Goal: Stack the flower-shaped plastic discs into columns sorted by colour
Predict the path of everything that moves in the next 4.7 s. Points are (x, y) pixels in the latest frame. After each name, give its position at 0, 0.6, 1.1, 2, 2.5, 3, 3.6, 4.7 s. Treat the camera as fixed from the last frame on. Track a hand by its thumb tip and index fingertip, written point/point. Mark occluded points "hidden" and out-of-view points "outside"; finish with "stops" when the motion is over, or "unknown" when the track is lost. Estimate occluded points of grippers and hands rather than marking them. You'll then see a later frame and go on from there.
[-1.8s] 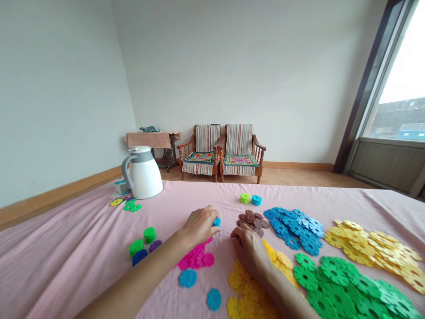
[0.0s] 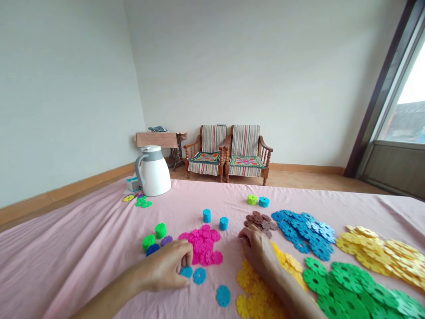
light blue flower disc: (187, 272) (219, 221) (224, 219) hidden hidden hidden hidden hidden
light blue flower disc: (199, 276) (199, 276) (199, 276) (200, 276) (198, 282) (196, 278) (212, 239) hidden
left hand: (182, 284)/(188, 270) (221, 228)/(222, 221) (227, 226)/(225, 218) (196, 289)/(201, 274) (189, 289)/(202, 281) (188, 287)/(198, 281) (208, 247)/(213, 237) (224, 251)/(225, 244)

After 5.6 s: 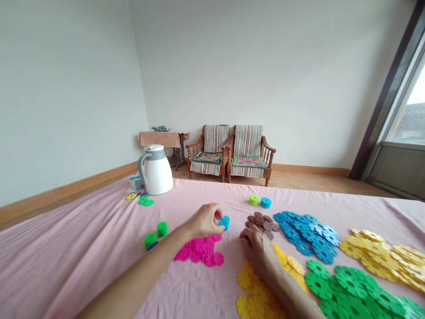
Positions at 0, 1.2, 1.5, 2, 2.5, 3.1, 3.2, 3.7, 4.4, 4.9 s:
stack of light blue discs: (208, 215) (208, 215) (208, 215) (207, 217) (205, 216) (197, 214) stops
stack of light blue discs: (226, 224) (226, 224) (226, 224) (226, 224) (226, 224) (226, 224) (225, 224) (224, 223) (217, 217) (213, 214)
left hand: (222, 230)/(223, 222) (198, 261)/(209, 264) (199, 292)/(201, 305) (199, 294)/(199, 302) (198, 296)/(200, 303) (203, 293)/(200, 304) (201, 294)/(200, 304) (199, 291)/(201, 300) (198, 290)/(201, 300) (195, 289)/(201, 299)
right hand: (248, 240)/(241, 243) (249, 239)/(240, 240) (237, 230)/(230, 222) (203, 216)/(206, 209) (201, 218)/(204, 212) (194, 216)/(197, 210) (200, 213)/(200, 205) (234, 231)/(228, 215) (216, 216)/(219, 212) (216, 216)/(217, 208)

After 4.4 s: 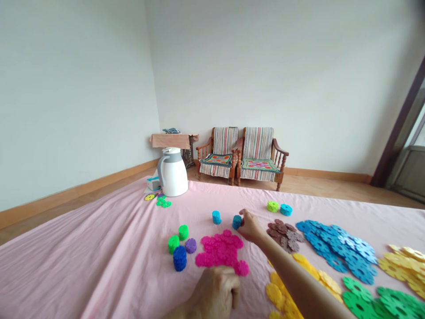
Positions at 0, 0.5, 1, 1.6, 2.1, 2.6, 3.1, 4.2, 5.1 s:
left hand: (226, 298)/(231, 309) (224, 297)/(231, 309) (214, 222)/(205, 206) (214, 224)/(204, 207) (214, 225)/(207, 207) (216, 226)/(212, 203) (227, 231)/(224, 208) (225, 228)/(225, 206) (251, 263)/(237, 234)
right hand: (235, 221)/(237, 216) (235, 220)/(234, 212) (251, 228)/(243, 218) (248, 231)/(241, 216) (249, 231)/(240, 216) (248, 230)/(240, 215) (248, 231)/(241, 214) (249, 230)/(242, 213) (275, 256)/(264, 246)

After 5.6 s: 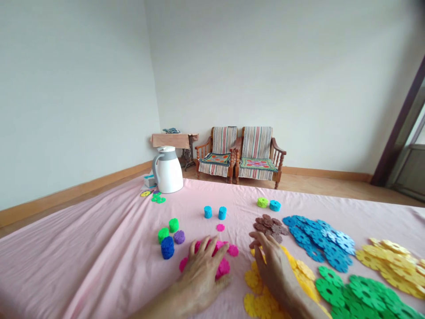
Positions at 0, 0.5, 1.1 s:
pile of pink flower discs: (209, 261) (211, 273) (211, 273)
pink flower disc: (220, 228) (223, 237) (224, 241)
left hand: (231, 280)/(231, 247) (228, 244)/(232, 243) (225, 242)/(230, 240)

